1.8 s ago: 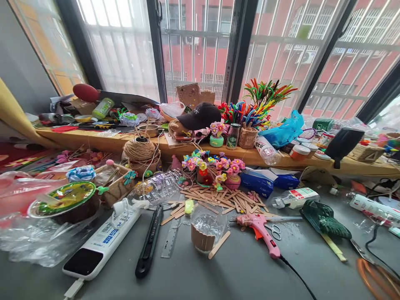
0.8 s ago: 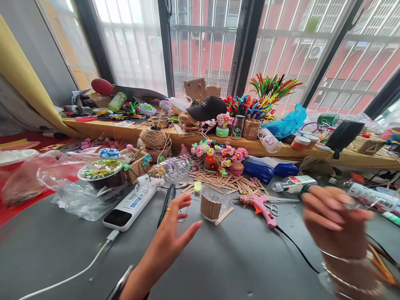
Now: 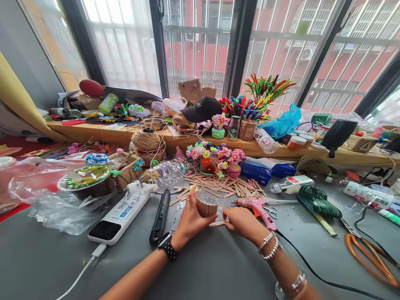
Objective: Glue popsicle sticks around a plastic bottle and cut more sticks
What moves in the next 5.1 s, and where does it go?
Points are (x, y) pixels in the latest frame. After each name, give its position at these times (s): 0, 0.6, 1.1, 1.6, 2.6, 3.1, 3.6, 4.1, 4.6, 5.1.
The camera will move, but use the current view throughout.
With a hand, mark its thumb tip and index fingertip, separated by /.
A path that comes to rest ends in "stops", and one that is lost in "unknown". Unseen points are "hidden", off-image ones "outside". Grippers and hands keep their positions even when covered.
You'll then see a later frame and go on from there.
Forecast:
clear plastic bottle piece with popsicle sticks: (208, 203) (207, 207) (207, 207) (208, 204) (214, 201) (213, 200) (216, 199) (215, 198) (215, 199) (212, 197)
wooden popsicle stick: (218, 223) (231, 204) (215, 206) (215, 207) (222, 203) (222, 203) (224, 203) (223, 204) (223, 205) (220, 205)
left hand: (216, 215)/(196, 185) (212, 209)/(198, 187) (209, 207)/(200, 193) (208, 207)/(203, 189) (218, 222)/(205, 189) (213, 216)/(204, 189) (210, 215)/(206, 186) (212, 218)/(200, 189) (213, 219)/(200, 187) (209, 215)/(194, 181)
right hand: (229, 221)/(225, 220) (228, 208)/(232, 213) (215, 208)/(219, 195) (214, 211)/(216, 188) (220, 204)/(227, 182) (219, 206)/(227, 184) (221, 204)/(231, 183) (220, 206)/(232, 187) (226, 200)/(229, 192) (226, 199)/(233, 204)

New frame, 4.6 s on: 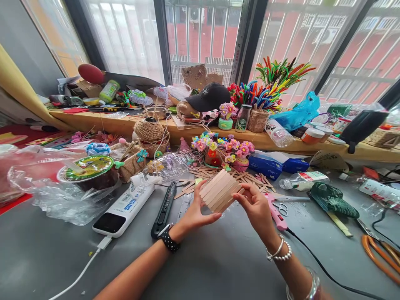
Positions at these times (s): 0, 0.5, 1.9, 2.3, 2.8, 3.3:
left hand: (220, 215)/(205, 180) (216, 211)/(199, 174) (214, 208)/(198, 177) (205, 197)/(198, 176) (213, 207)/(198, 177) (214, 208)/(197, 177)
right hand: (234, 196)/(237, 188) (234, 195)/(241, 200) (233, 196)/(237, 202) (238, 192)/(240, 198) stops

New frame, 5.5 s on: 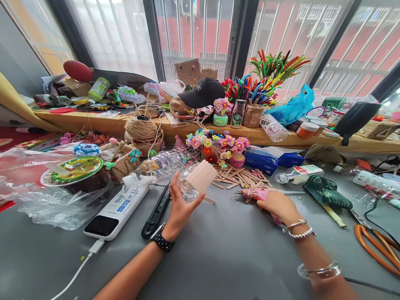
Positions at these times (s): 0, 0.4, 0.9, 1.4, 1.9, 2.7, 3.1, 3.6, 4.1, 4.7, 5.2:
clear plastic bottle piece with popsicle sticks: (198, 181) (200, 183) (210, 191) (226, 210) stops
pink hot glue gun: (259, 196) (267, 180) (273, 170) (269, 171) (263, 171) (270, 169) (279, 169) (299, 169) (296, 169) (291, 164) (281, 165)
left hand: (202, 193)/(178, 173) (204, 196)/(182, 173) (214, 208)/(207, 182) (240, 187)/(233, 180) (237, 178)/(232, 179) (210, 167)/(210, 167) (169, 154)/(168, 153) unknown
right hand: (260, 199)/(256, 198) (264, 186)/(271, 188) (270, 178)/(280, 176) (265, 178)/(274, 178) (259, 178)/(269, 177) (266, 177)/(275, 176) (276, 176)/(285, 175) (293, 175)/(307, 174) (292, 175)/(305, 176) (285, 174)/(298, 170) (276, 178)/(286, 175)

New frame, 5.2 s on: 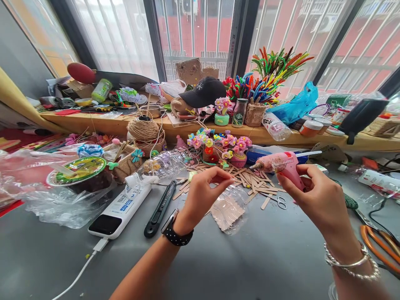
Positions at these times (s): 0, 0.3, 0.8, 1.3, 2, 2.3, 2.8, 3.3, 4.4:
pink hot glue gun: (283, 164) (294, 161) (314, 159) (311, 161) (303, 162) (301, 163) (301, 162) (300, 163) (297, 163)
left hand: (234, 182)/(232, 182) (214, 170)/(207, 163) (180, 172)/(177, 163) (182, 188)/(184, 187) (188, 185)/(188, 190) (196, 191)/(191, 192) (191, 190)/(191, 193) (190, 186)/(190, 189) (190, 177)/(187, 183)
right hand: (278, 178)/(289, 174) (288, 175)/(297, 171) (304, 171)/(319, 169) (301, 172)/(320, 167) (295, 173)/(311, 169) (294, 173)/(310, 169) (294, 173)/(308, 169) stops

